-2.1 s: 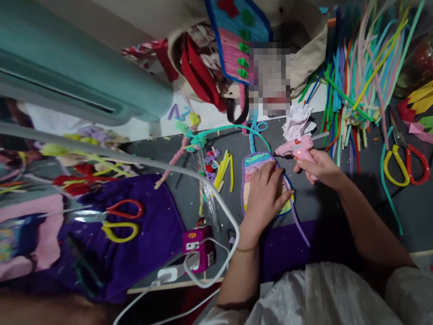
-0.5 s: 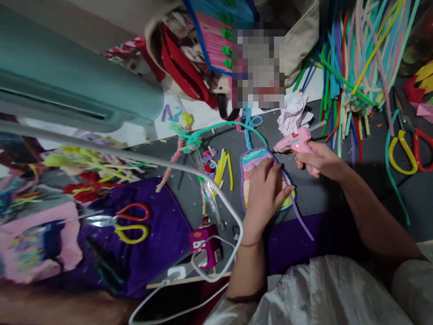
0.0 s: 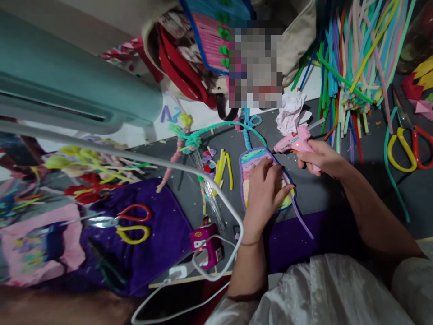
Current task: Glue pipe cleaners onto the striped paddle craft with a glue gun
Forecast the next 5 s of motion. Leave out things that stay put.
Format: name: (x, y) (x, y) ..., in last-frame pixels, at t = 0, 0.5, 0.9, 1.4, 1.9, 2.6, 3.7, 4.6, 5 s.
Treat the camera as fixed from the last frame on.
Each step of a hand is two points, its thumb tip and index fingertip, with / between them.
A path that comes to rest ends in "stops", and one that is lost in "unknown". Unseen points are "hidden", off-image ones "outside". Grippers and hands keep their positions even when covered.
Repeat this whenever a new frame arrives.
pink glue gun: (298, 141) (299, 141) (299, 142) (300, 142) (301, 143) (302, 144) (303, 145) stops
left hand: (295, 186)/(283, 168) (295, 186)/(284, 169) (293, 184)/(283, 169) (294, 185)/(283, 169) (292, 185)/(284, 172) (293, 189)/(286, 173) (290, 190)/(286, 174) stops
right hand: (293, 156)/(301, 160) (294, 156)/(303, 162) (296, 156)/(305, 164) (297, 157)/(307, 166) (299, 158)/(309, 166) (301, 159)/(311, 166) (303, 161)/(313, 162) stops

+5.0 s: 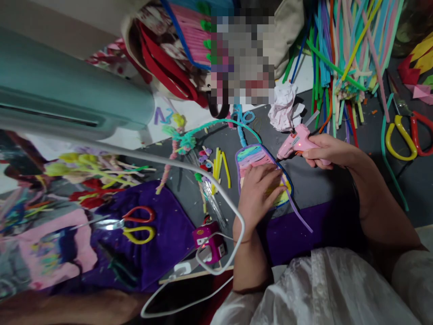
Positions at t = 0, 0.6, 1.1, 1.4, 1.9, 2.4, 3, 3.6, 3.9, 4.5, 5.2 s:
pink glue gun: (298, 141) (298, 141) (299, 142) (300, 142) (300, 143) (300, 143) (301, 144) (310, 130) (346, 103) (378, 140) hidden
left hand: (287, 187)/(284, 172) (287, 188)/(283, 173) (287, 188)/(284, 173) (289, 189)/(285, 176) (288, 190)/(286, 176) (288, 190)/(286, 176) (289, 190)/(286, 177) (291, 190)/(287, 177) (291, 188)/(287, 175) (290, 181)/(289, 170) (292, 178)/(290, 166)
right hand: (299, 158)/(309, 157) (301, 156)/(309, 158) (302, 158)/(311, 158) (303, 159)/(312, 159) (304, 160)/(313, 160) (305, 161)/(315, 160) (304, 161)/(316, 162) (308, 145)/(314, 157) (340, 124)/(338, 122) (382, 163)/(377, 155) unknown

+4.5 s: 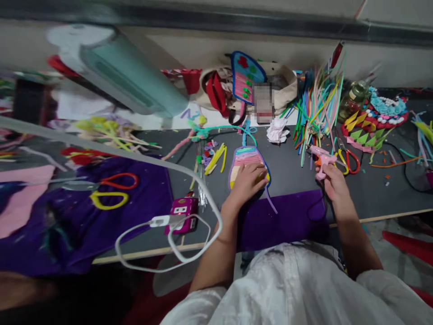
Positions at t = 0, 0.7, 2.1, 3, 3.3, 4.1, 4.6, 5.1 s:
pink glue gun: (323, 157) hidden (288, 142) stops
light purple pipe cleaner: (267, 191) (267, 191) (265, 177) stops
left hand: (267, 179)/(268, 173) (269, 177)/(269, 171) (255, 166)/(259, 162) (255, 165)/(259, 162) (255, 165)/(259, 163) (260, 167)/(259, 164) stops

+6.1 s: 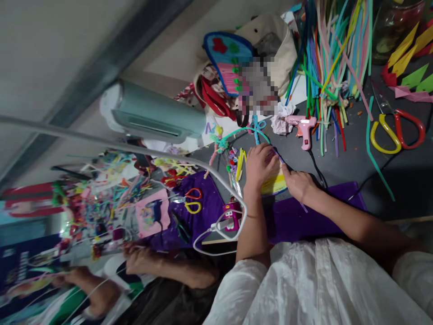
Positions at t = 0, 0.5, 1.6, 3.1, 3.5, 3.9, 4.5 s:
light purple pipe cleaner: (283, 166) (284, 166) (290, 166) (297, 169) stops
left hand: (278, 155)/(275, 149) (277, 155)/(275, 149) (284, 156)/(278, 146) (285, 152)/(278, 140) stops
right hand: (291, 177)/(283, 166) (291, 177)/(283, 164) (294, 177)/(288, 166) (297, 155)/(291, 154) (293, 154)/(290, 152) (290, 147)/(291, 145) (279, 95)/(277, 96)

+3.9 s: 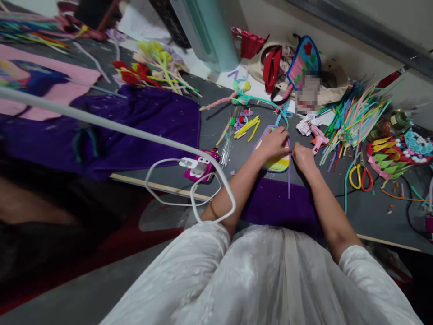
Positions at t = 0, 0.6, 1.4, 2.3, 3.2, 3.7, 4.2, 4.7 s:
light purple pipe cleaner: (290, 167) (290, 167) (288, 172) (286, 174) (283, 173) (282, 173) (281, 173) (278, 175)
left hand: (289, 150)/(289, 140) (289, 151)/(290, 140) (288, 152)/(289, 139) (287, 152)/(288, 143) (275, 181)/(280, 178) (274, 175)/(276, 177) (273, 174)/(276, 176) (264, 172)/(265, 175)
right hand: (297, 149)/(296, 149) (324, 116)/(318, 115) (292, 168)/(286, 162) (290, 170)/(286, 159) (288, 167)/(284, 163) (288, 168)/(284, 163) (284, 171)/(284, 164) (285, 171)/(284, 166)

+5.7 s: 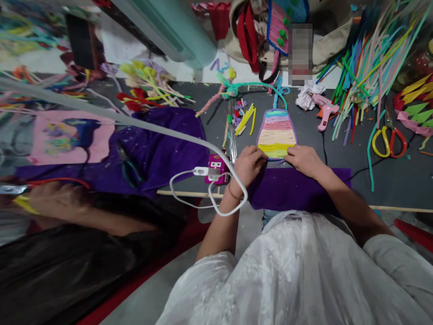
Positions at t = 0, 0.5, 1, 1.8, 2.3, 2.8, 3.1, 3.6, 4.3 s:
light purple pipe cleaner: (277, 160) (278, 160) (279, 159) (283, 158) (290, 157) (289, 157) stops
left hand: (265, 159)/(267, 160) (272, 162)/(270, 160) (271, 158)/(271, 159) (278, 160)/(280, 162) (282, 159)/(285, 160) (279, 159)/(286, 160) (275, 160)/(282, 160) (272, 160)/(273, 161) (282, 165)/(284, 164)
right hand: (290, 158)/(287, 162) (290, 158)/(289, 160) (289, 158)/(287, 158) (287, 158)/(286, 160) (301, 148)/(295, 148) (296, 151)/(294, 153) (296, 152)/(294, 153) (294, 153)/(294, 153) (291, 158)/(291, 161)

